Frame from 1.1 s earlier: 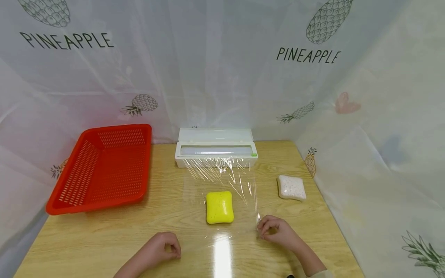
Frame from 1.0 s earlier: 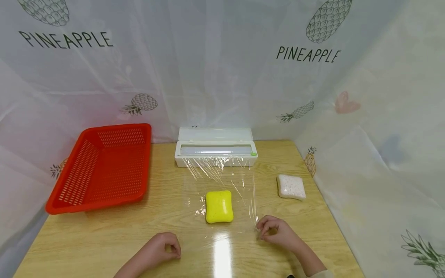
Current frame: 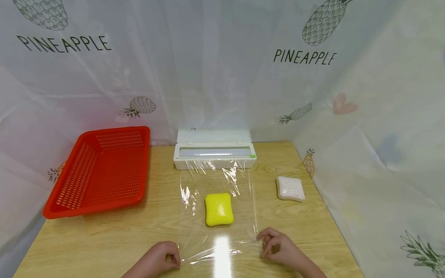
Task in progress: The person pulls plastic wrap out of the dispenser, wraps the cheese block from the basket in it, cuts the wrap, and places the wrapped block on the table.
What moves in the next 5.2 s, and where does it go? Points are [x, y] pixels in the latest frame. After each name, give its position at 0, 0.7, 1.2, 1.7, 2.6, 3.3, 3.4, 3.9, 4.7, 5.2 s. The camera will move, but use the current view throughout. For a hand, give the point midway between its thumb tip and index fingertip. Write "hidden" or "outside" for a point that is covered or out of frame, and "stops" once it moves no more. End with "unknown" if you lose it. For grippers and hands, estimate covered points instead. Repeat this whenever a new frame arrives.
clear plastic wrap sheet: [218, 210] [218, 211] [218, 211] [218, 206] [218, 199] stops
left hand: [178, 273] [178, 276] [177, 273] [174, 249] [178, 205] [181, 204] [181, 204] [183, 207] [177, 207] [199, 209]
right hand: [265, 262] [268, 267] [265, 259] [270, 239] [261, 201] [255, 201] [255, 201] [254, 202] [257, 201] [237, 209]

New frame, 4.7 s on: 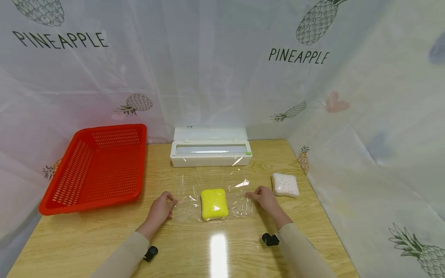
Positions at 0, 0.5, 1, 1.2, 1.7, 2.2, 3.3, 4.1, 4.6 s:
yellow cheese block: [214, 204] [214, 204] [214, 204] [214, 204] [214, 204] [214, 204] [215, 202] [214, 193] [212, 183]
clear plastic wrap sheet: [213, 196] [213, 195] [213, 195] [213, 195] [213, 195] [213, 194] [213, 192] [213, 185] [212, 179]
left hand: [174, 204] [196, 205] [199, 219] [194, 220] [184, 221] [205, 223] [210, 209] [210, 197] [211, 185]
right hand: [252, 197] [233, 205] [232, 215] [235, 215] [244, 216] [223, 219] [217, 208] [220, 199] [218, 186]

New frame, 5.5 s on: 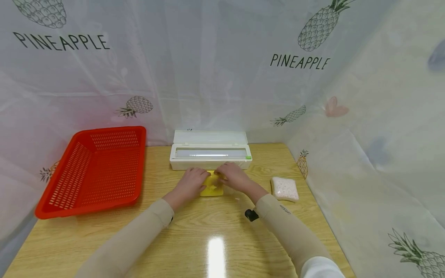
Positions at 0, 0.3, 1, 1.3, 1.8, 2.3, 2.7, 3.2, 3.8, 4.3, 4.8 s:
left hand: [207, 183] [205, 180] [195, 175] [187, 181] [182, 193] [188, 191] [186, 191] [182, 187] [180, 187] [178, 184] [183, 179]
right hand: [217, 179] [216, 179] [229, 176] [241, 181] [245, 192] [243, 190] [243, 188] [243, 184] [245, 185] [248, 184] [244, 181]

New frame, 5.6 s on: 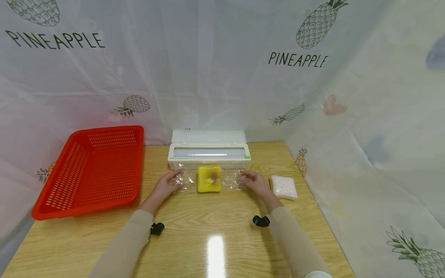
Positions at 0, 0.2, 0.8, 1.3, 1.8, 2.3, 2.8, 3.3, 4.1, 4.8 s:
clear plastic wrap sheet: [209, 178] [209, 179] [210, 179] [211, 178] [213, 176] [230, 165] stops
left hand: [182, 179] [183, 185] [182, 186] [182, 186] [181, 186] [181, 186] [198, 169] [234, 164] [251, 158] [249, 158]
right hand: [242, 179] [241, 183] [241, 188] [242, 177] [244, 169] [250, 164] stops

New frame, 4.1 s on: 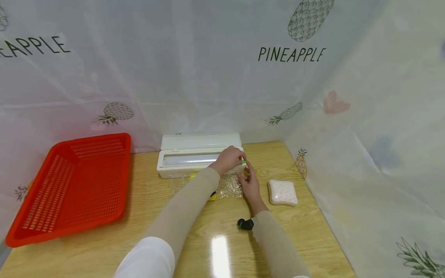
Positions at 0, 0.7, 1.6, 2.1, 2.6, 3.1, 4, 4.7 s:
green cutter slider: [243, 161] [241, 161] [237, 162] [227, 163] [223, 163] [215, 163] [183, 164] [168, 165]
left hand: [246, 162] [244, 163] [237, 165] [229, 165] [226, 166] [216, 167] [182, 170] [166, 168]

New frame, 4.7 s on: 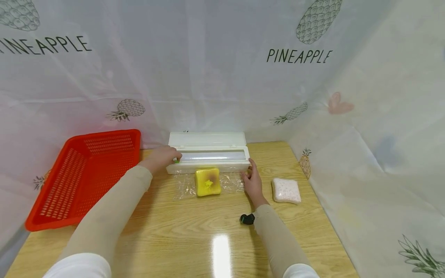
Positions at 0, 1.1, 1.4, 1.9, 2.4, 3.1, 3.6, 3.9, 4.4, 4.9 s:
yellow cheese block: [208, 182] [208, 182] [208, 182] [208, 182] [208, 182] [204, 181] [205, 183] [203, 190] [195, 199] [194, 206]
clear plastic wrap sheet: [209, 183] [209, 183] [209, 183] [209, 183] [209, 183] [204, 184] [205, 187] [203, 198] [190, 217] [181, 234]
green cutter slider: [177, 161] [169, 161] stops
left hand: [175, 163] [168, 167] [174, 176] [186, 192] [204, 202] [203, 190] [202, 191] [199, 196] [189, 199] [189, 199]
right hand: [247, 166] [247, 166] [246, 166] [246, 166] [246, 166] [245, 169] [245, 182] [240, 190] [227, 198] [215, 197]

